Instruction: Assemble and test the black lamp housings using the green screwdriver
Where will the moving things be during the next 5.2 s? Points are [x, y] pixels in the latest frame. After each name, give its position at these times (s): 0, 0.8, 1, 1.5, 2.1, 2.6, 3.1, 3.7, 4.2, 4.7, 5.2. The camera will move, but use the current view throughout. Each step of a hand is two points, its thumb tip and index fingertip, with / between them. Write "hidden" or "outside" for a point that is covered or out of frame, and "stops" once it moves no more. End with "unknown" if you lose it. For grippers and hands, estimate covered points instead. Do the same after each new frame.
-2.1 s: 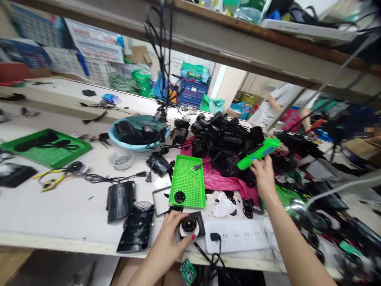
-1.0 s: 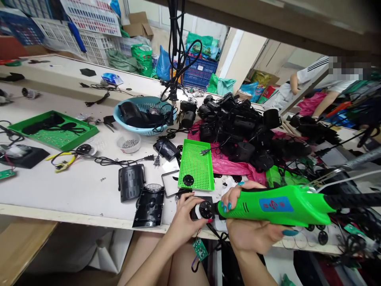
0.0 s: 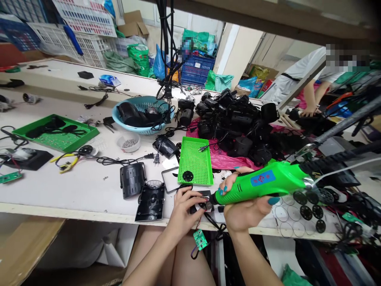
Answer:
green electric screwdriver: [262, 182] [356, 255] [343, 244] [334, 241] [330, 249] [328, 250] [319, 264] [302, 260] [314, 278] [295, 261] [287, 255]
black perforated disc: [200, 204] [189, 155] [191, 159] stops
LED motor assembly with wired circuit board: [202, 207] [201, 203] [201, 203] [202, 203] [202, 205] [200, 205] [199, 219] [202, 223] [194, 214] [193, 211] [194, 210]
left hand: [203, 208]/[207, 201] [194, 157]/[192, 161] [190, 159]/[191, 159] [206, 216]/[208, 193] [208, 213]/[207, 199] [206, 212]/[204, 198] [198, 204]/[206, 208] [203, 208]/[205, 210] [198, 202]/[198, 201] [196, 199]/[196, 196] [195, 199]/[195, 196]
right hand: [276, 194]/[240, 172] outside/[313, 218] outside/[310, 214] outside/[296, 212] [355, 269]/[297, 215] outside/[293, 219] outside/[301, 243] outside/[273, 227] outside/[277, 263] outside/[261, 220] outside/[249, 223]

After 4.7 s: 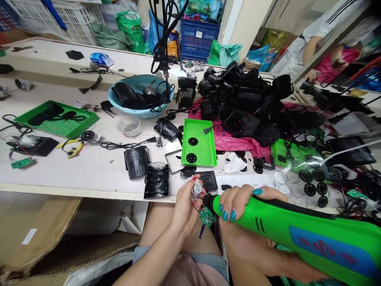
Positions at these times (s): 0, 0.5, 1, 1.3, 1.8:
green electric screwdriver: [304, 234] [294, 228] [249, 174] [235, 156] [253, 151]
LED motor assembly with wired circuit board: [197, 189] [197, 189] [190, 185] [184, 177] [183, 174]
left hand: [199, 178]/[199, 176] [198, 178]/[198, 176] [189, 177]/[189, 176] [186, 179]/[184, 168] [180, 174]/[184, 166]
right hand: [308, 269]/[267, 196] [341, 271]/[254, 198] unknown

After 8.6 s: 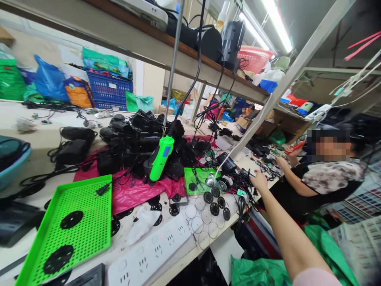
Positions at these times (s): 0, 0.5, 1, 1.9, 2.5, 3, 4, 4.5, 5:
black lamp housing with bracket and power cord: [245, 178] [238, 160] [298, 209] hidden hidden outside hidden outside outside
right hand: [247, 170]/[250, 168] [239, 159]/[241, 160] [307, 215]/[300, 213] outside outside outside outside/[127, 280] unknown

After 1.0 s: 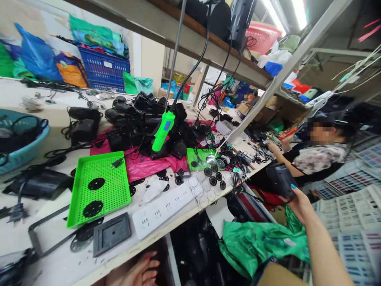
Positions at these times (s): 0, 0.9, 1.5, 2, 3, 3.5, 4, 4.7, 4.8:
black lamp housing with bracket and power cord: [281, 180] outside outside outside outside outside outside outside outside
right hand: [287, 183]/[282, 183] outside [158, 265]/[154, 263] [145, 226]/[140, 226] [150, 235]/[146, 222] unknown

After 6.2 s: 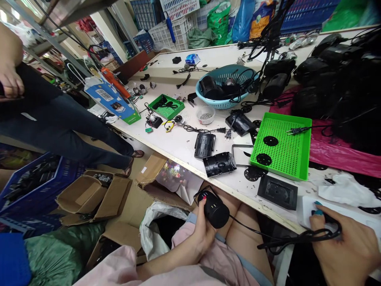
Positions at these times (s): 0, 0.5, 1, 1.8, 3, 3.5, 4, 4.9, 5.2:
black lamp housing with bracket and power cord: [214, 210] [213, 215] [240, 210] [241, 210] [211, 218] [216, 223] stops
left hand: [205, 199]/[212, 199] [205, 204]/[211, 202] [220, 183]/[239, 186] [237, 192]/[238, 186] [201, 205]/[208, 208] [206, 207]/[212, 211] stops
right hand: [318, 214]/[320, 206] [314, 215]/[318, 204] [343, 244]/[335, 224] [361, 238]/[345, 220] unknown

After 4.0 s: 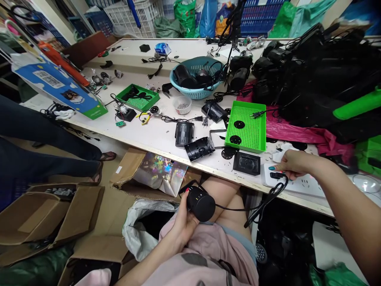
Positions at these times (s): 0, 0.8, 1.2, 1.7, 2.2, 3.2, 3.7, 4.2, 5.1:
green electric screwdriver: [361, 105] [361, 105] [361, 105] [361, 105] outside outside outside outside hidden
black lamp housing with bracket and power cord: [201, 203] [200, 203] [201, 203] [215, 190] [233, 174] [240, 178] [240, 180] [238, 187] [238, 188]
right hand: [270, 166]/[281, 166] [270, 170]/[283, 174] [271, 170]/[285, 175] [269, 165]/[285, 169] outside [375, 155]/[328, 140] [352, 162]/[318, 148] outside/[313, 158] unknown

